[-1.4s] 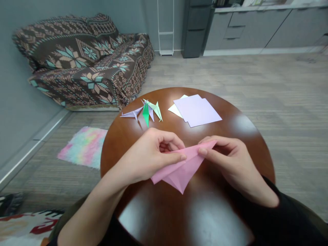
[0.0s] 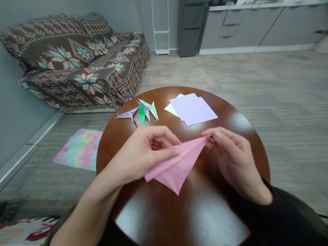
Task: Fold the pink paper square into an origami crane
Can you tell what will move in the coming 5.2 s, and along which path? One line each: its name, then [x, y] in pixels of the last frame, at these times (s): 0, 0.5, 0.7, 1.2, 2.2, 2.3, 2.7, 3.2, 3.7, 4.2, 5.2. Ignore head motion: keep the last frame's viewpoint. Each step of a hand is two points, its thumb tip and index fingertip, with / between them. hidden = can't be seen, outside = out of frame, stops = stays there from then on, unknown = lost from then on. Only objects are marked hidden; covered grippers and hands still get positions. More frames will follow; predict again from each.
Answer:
pink origami paper: [177, 164] [175, 167] [169, 165] [166, 164] [176, 177] [175, 179] [168, 176] [188, 116] [171, 130] [165, 138] [170, 147]
left hand: [183, 153]/[181, 151] [183, 155]/[180, 153] [177, 154]/[175, 152] [175, 154]/[173, 154] [183, 166]/[186, 162] [182, 168]/[184, 163] [176, 166]/[180, 158] [161, 122]/[154, 111] [192, 147]/[191, 150] [180, 151]/[179, 155] [182, 152]/[178, 145]
right hand: [210, 133]/[205, 137] [196, 144]/[198, 148] [198, 142]/[201, 143] [198, 143]/[202, 141] [186, 173]/[195, 180] [186, 176]/[193, 183] [188, 169]/[190, 174] [205, 131]/[206, 137] [189, 152]/[191, 158] [180, 161]/[182, 166] [184, 171]/[187, 172]

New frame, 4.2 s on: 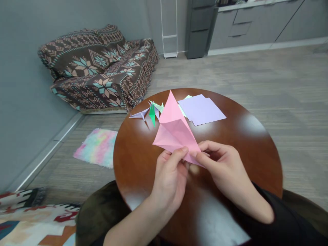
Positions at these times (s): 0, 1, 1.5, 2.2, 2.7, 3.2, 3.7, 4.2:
pink origami paper: [175, 133] [179, 142] [182, 142] [170, 140] [164, 142] [162, 143] [158, 140] [162, 136]
left hand: [188, 145]/[187, 149] [190, 146]/[186, 140] [193, 149]/[189, 144] [194, 149]/[190, 150] [193, 150]/[193, 154] [190, 148]/[185, 151] [185, 144]/[180, 148] [185, 145]/[181, 148]
right hand: [188, 153]/[190, 159] [192, 163]/[195, 164] [193, 162]/[197, 163] [192, 161]/[192, 163] [193, 158]/[195, 160] [192, 159]/[192, 162] [197, 151]/[197, 157] [191, 157]/[193, 164]

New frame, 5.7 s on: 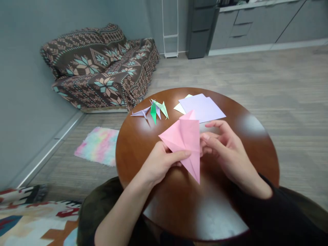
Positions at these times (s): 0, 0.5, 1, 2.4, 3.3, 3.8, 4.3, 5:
pink origami paper: [185, 140] [192, 131] [181, 134] [187, 146] [205, 141] [184, 145] [188, 145] [188, 138]
left hand: [194, 154]/[191, 147] [189, 147]/[184, 127] [181, 140]/[180, 127] [186, 155]/[187, 144] [169, 133]/[178, 132] [168, 134]/[182, 136] [192, 153]/[193, 137] [165, 131]/[164, 130]
right hand: [203, 134]/[206, 129] [193, 146]/[190, 143] [197, 140]/[205, 122] [198, 138]/[200, 135] [178, 161]/[172, 146] [189, 153]/[185, 156] [194, 152]/[190, 158] [189, 153]/[181, 149]

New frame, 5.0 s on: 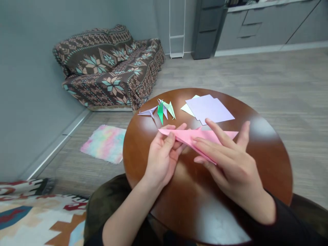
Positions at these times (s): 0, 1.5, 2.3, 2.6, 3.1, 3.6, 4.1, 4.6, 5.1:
pink origami paper: [199, 138] [197, 155] [204, 159] [204, 161] [204, 159] [204, 160] [201, 160] [203, 164] [202, 165]
left hand: [175, 130]/[174, 129] [188, 139]/[194, 146] [188, 138]/[187, 139] [186, 137]/[185, 137] [194, 144]/[195, 141] [193, 145]/[192, 145] [192, 145]/[192, 144] [198, 155]/[198, 151] [198, 155]/[195, 151]
right hand: [200, 153]/[192, 149] [197, 155]/[198, 141] [196, 150]/[197, 162] [199, 151]/[202, 166] [199, 150]/[201, 161] [200, 152]/[199, 162] [199, 154]/[197, 163] [199, 159]/[197, 166] [201, 159]/[201, 168]

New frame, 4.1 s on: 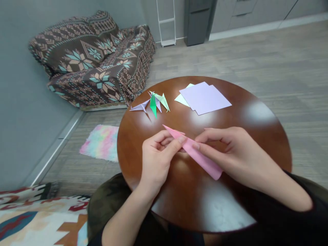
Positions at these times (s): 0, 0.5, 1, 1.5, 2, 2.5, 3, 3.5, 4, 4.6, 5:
pink origami paper: [196, 153] [198, 158] [198, 158] [197, 156] [196, 152] [197, 151] [197, 150] [198, 149] [198, 153] [201, 158] [203, 163]
left hand: [186, 138]/[185, 137] [193, 149]/[192, 144] [193, 149]/[190, 144] [186, 141]/[178, 135] [178, 135]/[171, 129] [166, 128]/[159, 124] [180, 136]/[179, 139] [199, 150]/[194, 153] [192, 155]/[190, 155] [192, 161]/[190, 159] [184, 154]/[182, 154]
right hand: [194, 147]/[193, 157] [194, 153]/[193, 160] [196, 152]/[196, 162] [193, 149]/[195, 159] [196, 146]/[195, 155] [198, 145]/[195, 154] [198, 144]/[196, 154] [196, 145]/[194, 154] [194, 147]/[193, 156] [191, 156]/[194, 159] [196, 158]/[203, 165]

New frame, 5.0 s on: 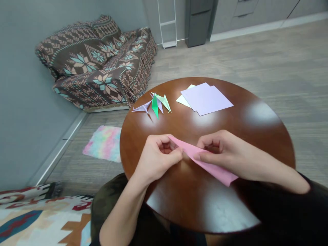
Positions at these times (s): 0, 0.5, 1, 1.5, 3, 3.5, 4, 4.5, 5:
pink origami paper: [204, 163] [204, 165] [204, 162] [204, 159] [204, 161] [188, 131] [188, 125] [179, 132] [188, 134]
left hand: [186, 154]/[184, 153] [174, 143]/[171, 145] [175, 138]/[176, 141] [201, 162]/[195, 159] [163, 130]/[162, 135] [178, 132]/[176, 135] [159, 120]/[182, 125] [166, 127]/[165, 117] [178, 138]/[174, 121]
right hand: [198, 158]/[204, 165] [198, 159]/[205, 167] [197, 157]/[202, 163] [194, 157]/[200, 162] [195, 156]/[200, 162] [195, 136]/[198, 123] [203, 136]/[195, 144] [189, 151]/[188, 151] [205, 125]/[209, 121]

